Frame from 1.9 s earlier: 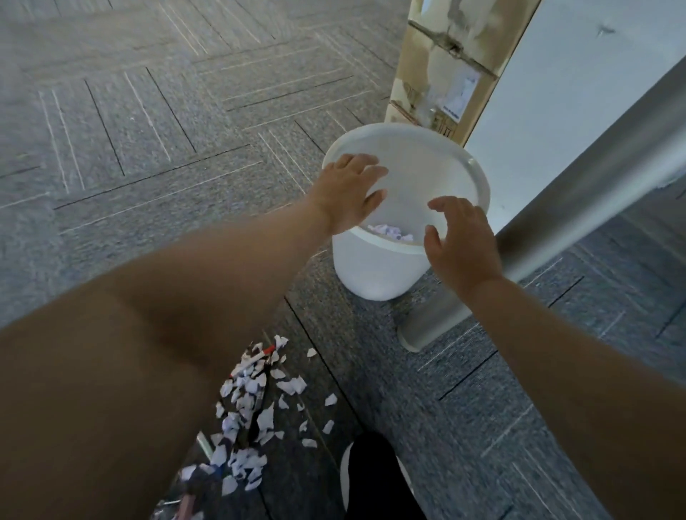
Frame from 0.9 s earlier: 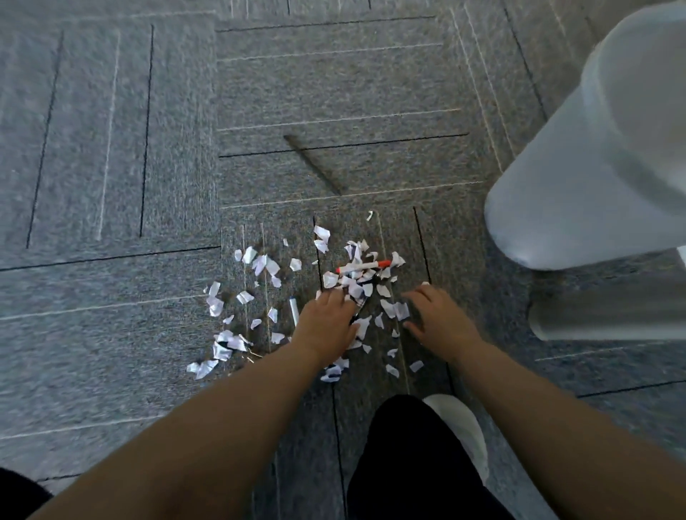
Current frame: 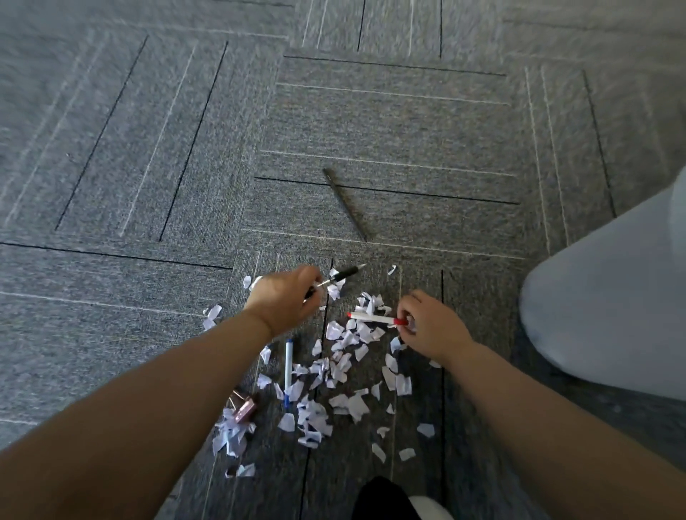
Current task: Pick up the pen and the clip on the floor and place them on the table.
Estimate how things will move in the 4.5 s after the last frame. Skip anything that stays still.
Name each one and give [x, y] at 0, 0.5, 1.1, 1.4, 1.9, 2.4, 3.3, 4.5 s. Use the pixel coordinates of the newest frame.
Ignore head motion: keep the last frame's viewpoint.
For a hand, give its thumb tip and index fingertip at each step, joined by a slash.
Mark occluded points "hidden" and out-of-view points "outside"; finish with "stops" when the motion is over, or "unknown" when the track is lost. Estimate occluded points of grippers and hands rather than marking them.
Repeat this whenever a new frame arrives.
shredded white paper scraps: [338, 370] [338, 370] [338, 370] [338, 370] [338, 370] [338, 370] [338, 370] [313, 372]
black click pen: [334, 279] [340, 250] [330, 248] stops
white marker with red cap: [377, 318] [368, 278] [331, 274] stops
white marker with blue cap: [288, 373] [288, 373] [289, 371] [278, 356] [335, 250] [360, 219] stops
pink binder clip: [244, 410] [244, 410] [244, 410] [244, 410] [248, 386] [291, 244] [274, 217] [274, 217]
left hand: [323, 282]/[318, 275] [310, 245]/[312, 212] [247, 326]/[243, 296] [225, 385]/[235, 354] [212, 399]/[229, 377] [272, 236]/[273, 224] [283, 286]/[263, 257] [237, 330]/[224, 293]
right hand: [399, 326]/[401, 320] [393, 281]/[391, 276] [302, 339]/[280, 333] [285, 340]/[283, 335] [352, 256]/[352, 253] [390, 277]/[394, 259] [387, 283]/[394, 256] [287, 305]/[287, 274]

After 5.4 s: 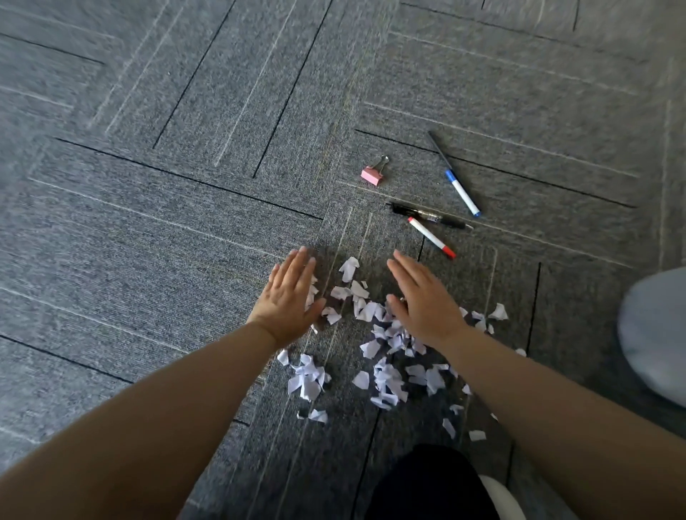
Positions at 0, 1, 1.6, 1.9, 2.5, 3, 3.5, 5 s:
shredded white paper scraps: [381, 343] [400, 336] [398, 352] [398, 340] [392, 340] [393, 339] [395, 331] [417, 353]
left hand: [327, 296]/[308, 254] [372, 335]/[374, 288] [355, 355]/[363, 302] [339, 343]/[335, 293] [361, 377]/[367, 316] [372, 360]/[378, 304] [366, 325]/[378, 310] outside
right hand: [388, 292]/[389, 259] [466, 330]/[490, 301] [488, 377]/[490, 320] [487, 386]/[518, 364] [390, 373]/[433, 340] [369, 373]/[427, 324] [413, 360]/[427, 343] outside

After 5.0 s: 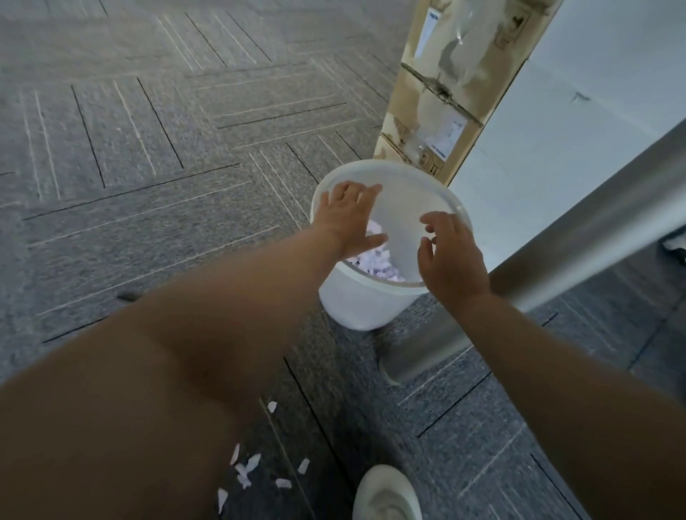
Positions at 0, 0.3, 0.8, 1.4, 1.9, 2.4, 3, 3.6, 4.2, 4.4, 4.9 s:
shredded white paper scraps: [375, 257] [375, 257] [375, 257] [211, 467] [210, 466] [205, 484] [203, 482] [215, 473] [227, 454] [225, 460] [212, 413]
left hand: [385, 234]/[377, 183] [324, 257]/[322, 225] [204, 427]/[205, 395] [190, 475]/[190, 462] [198, 440]/[190, 401] [171, 517]/[161, 468] outside/[146, 488] outside/[157, 483] [191, 477]/[189, 454] [188, 474]/[182, 473] [177, 434]/[170, 439]
right hand: [425, 237]/[424, 216] [372, 260]/[370, 243] [270, 392]/[279, 361] [249, 413]/[251, 378] [236, 426]/[229, 400] [265, 449]/[272, 412] [219, 491]/[235, 445] [211, 504]/[240, 445] [196, 491]/[210, 441] [199, 483]/[213, 461] [232, 430]/[244, 432]

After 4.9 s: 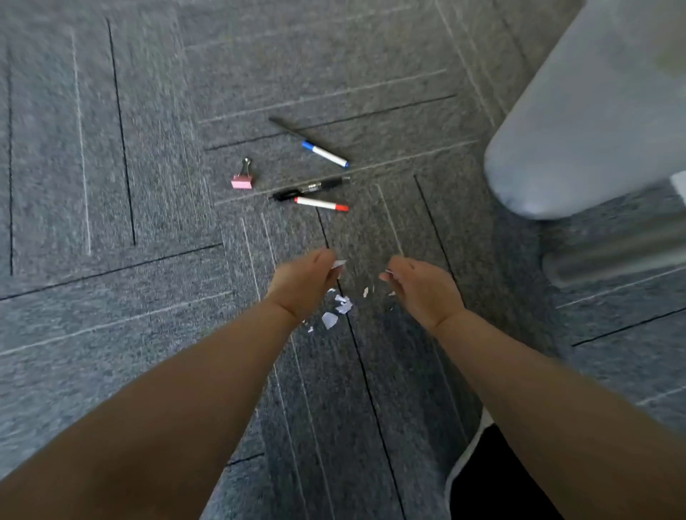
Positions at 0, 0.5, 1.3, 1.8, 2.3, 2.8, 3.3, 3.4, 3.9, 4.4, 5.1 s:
shredded white paper scraps: [338, 266] [542, 7] [333, 308] [333, 308] [331, 317] [340, 311] [341, 315] [342, 315] [390, 246] [369, 295] [398, 259]
left hand: [336, 261]/[326, 265] outside [527, 40]/[524, 3] [300, 299]/[280, 268] [334, 331]/[319, 304] [335, 323]/[310, 310] [338, 319]/[330, 317] [335, 322]/[330, 320] [325, 250]/[319, 255] [330, 274]/[323, 278] [327, 271]/[321, 276]
right hand: [387, 274]/[399, 280] outside outside [347, 266]/[333, 239] [337, 308]/[327, 294] [357, 323]/[352, 286] [346, 314]/[348, 308] [345, 312]/[350, 309] [397, 247]/[399, 249] [368, 309]/[361, 286] [397, 266]/[408, 268]

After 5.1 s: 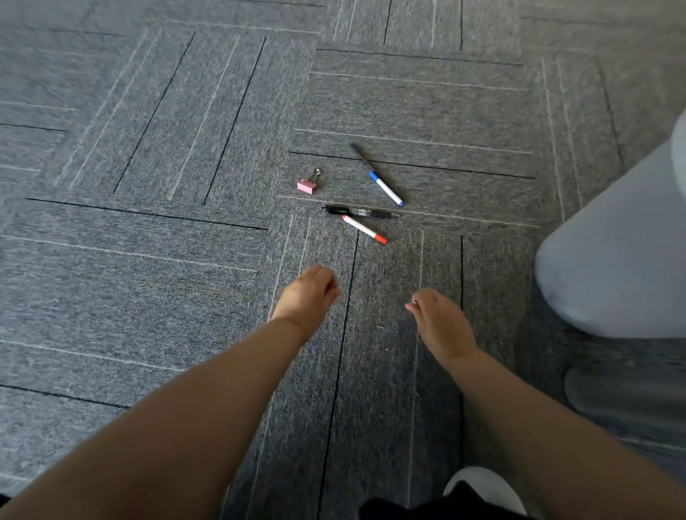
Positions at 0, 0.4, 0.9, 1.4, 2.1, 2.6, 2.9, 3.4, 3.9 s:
shredded white paper scraps: [413, 305] [398, 317] [379, 332] [483, 307] outside hidden hidden hidden hidden
left hand: [339, 286]/[333, 288] [375, 259]/[366, 262] [357, 272]/[349, 275] [403, 223]/[389, 226] outside [642, 154]/[649, 123] [401, 187]/[403, 167] [306, 219]/[324, 175] [305, 223]/[313, 187]
right hand: [409, 311]/[418, 316] [402, 315]/[409, 317] [382, 339]/[386, 337] [448, 266]/[450, 275] outside outside [481, 181]/[474, 163] [366, 230]/[362, 195] [370, 212]/[367, 204]

